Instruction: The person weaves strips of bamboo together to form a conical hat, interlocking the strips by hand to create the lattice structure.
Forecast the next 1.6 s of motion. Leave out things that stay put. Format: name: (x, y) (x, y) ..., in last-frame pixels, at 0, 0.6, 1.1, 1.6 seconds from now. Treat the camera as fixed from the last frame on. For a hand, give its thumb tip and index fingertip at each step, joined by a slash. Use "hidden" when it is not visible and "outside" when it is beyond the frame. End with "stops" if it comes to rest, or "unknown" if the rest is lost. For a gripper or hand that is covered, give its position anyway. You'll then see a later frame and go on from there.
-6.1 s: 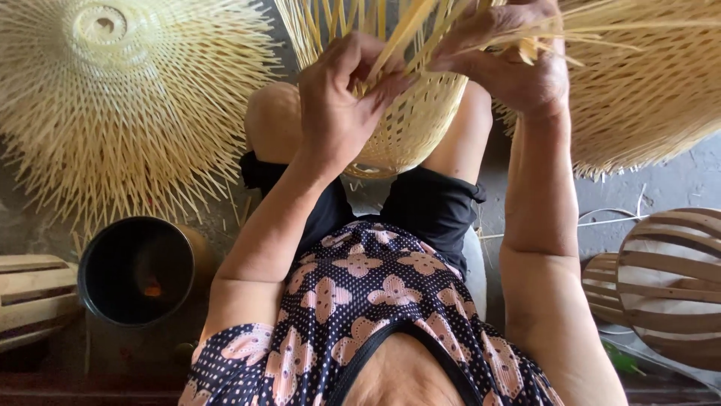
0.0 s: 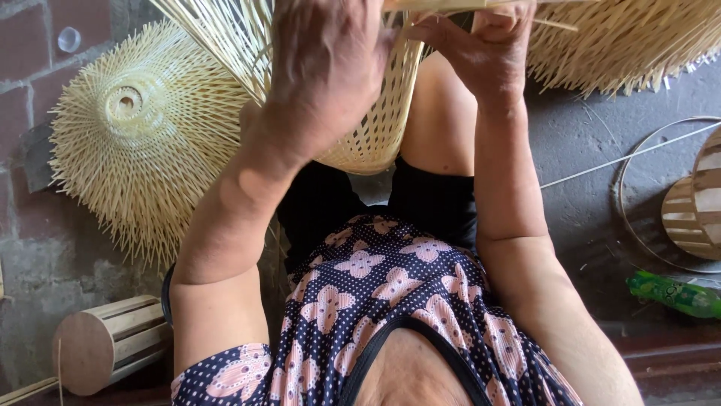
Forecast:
partly woven bamboo hat: (377, 101) (387, 97) (396, 101) (400, 103)
right hand: (416, 32)/(439, 21) (457, 38)/(483, 11) (413, 36)/(434, 5) (444, 36)/(460, 39)

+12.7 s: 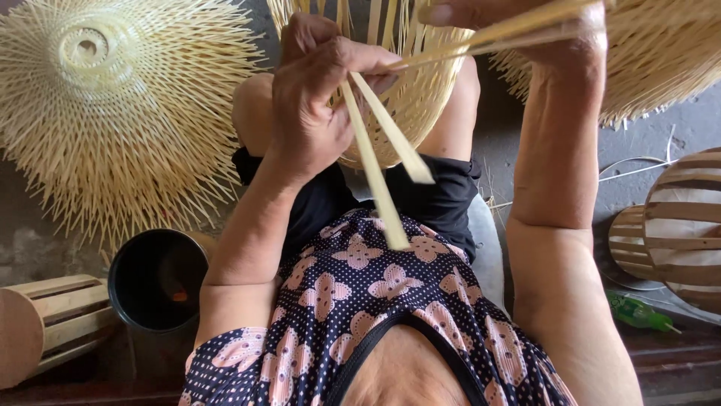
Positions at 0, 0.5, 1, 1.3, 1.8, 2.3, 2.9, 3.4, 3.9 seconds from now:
left hand: (399, 77)/(377, 61) (398, 69)/(391, 67) (402, 69)/(388, 54) (406, 62)/(385, 49) (404, 38)/outside (397, 65)/(390, 61) (398, 65)/(394, 57) (383, 56)/(381, 63) (393, 61)/(396, 71)

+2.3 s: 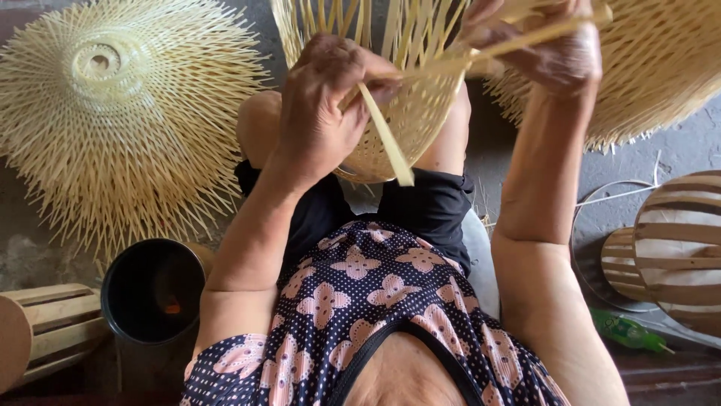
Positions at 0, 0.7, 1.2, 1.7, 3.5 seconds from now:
partly woven bamboo hat: (406, 104) (405, 106) (402, 101) (399, 106) (390, 101)
left hand: (393, 82)/(387, 78) (394, 82)/(391, 75) (380, 74)/(378, 80) (390, 78)/(392, 87) (384, 70)/(385, 75)

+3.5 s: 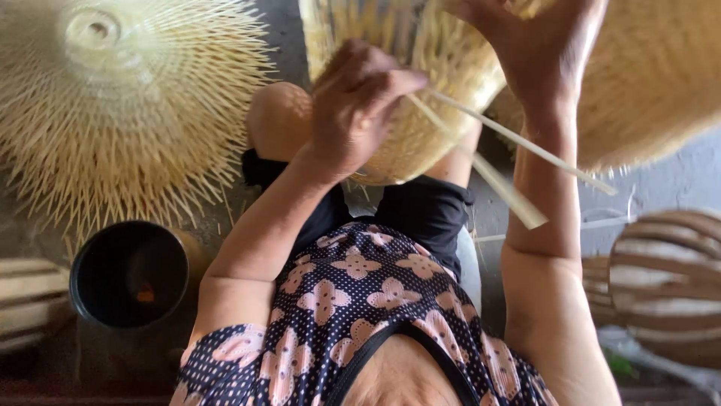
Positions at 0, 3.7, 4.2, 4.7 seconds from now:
partly woven bamboo hat: (419, 111) (436, 106) (436, 73) (384, 50)
left hand: (416, 80)/(418, 86) (415, 95)/(421, 102) (429, 100)/(429, 96) (464, 70)/(471, 58)

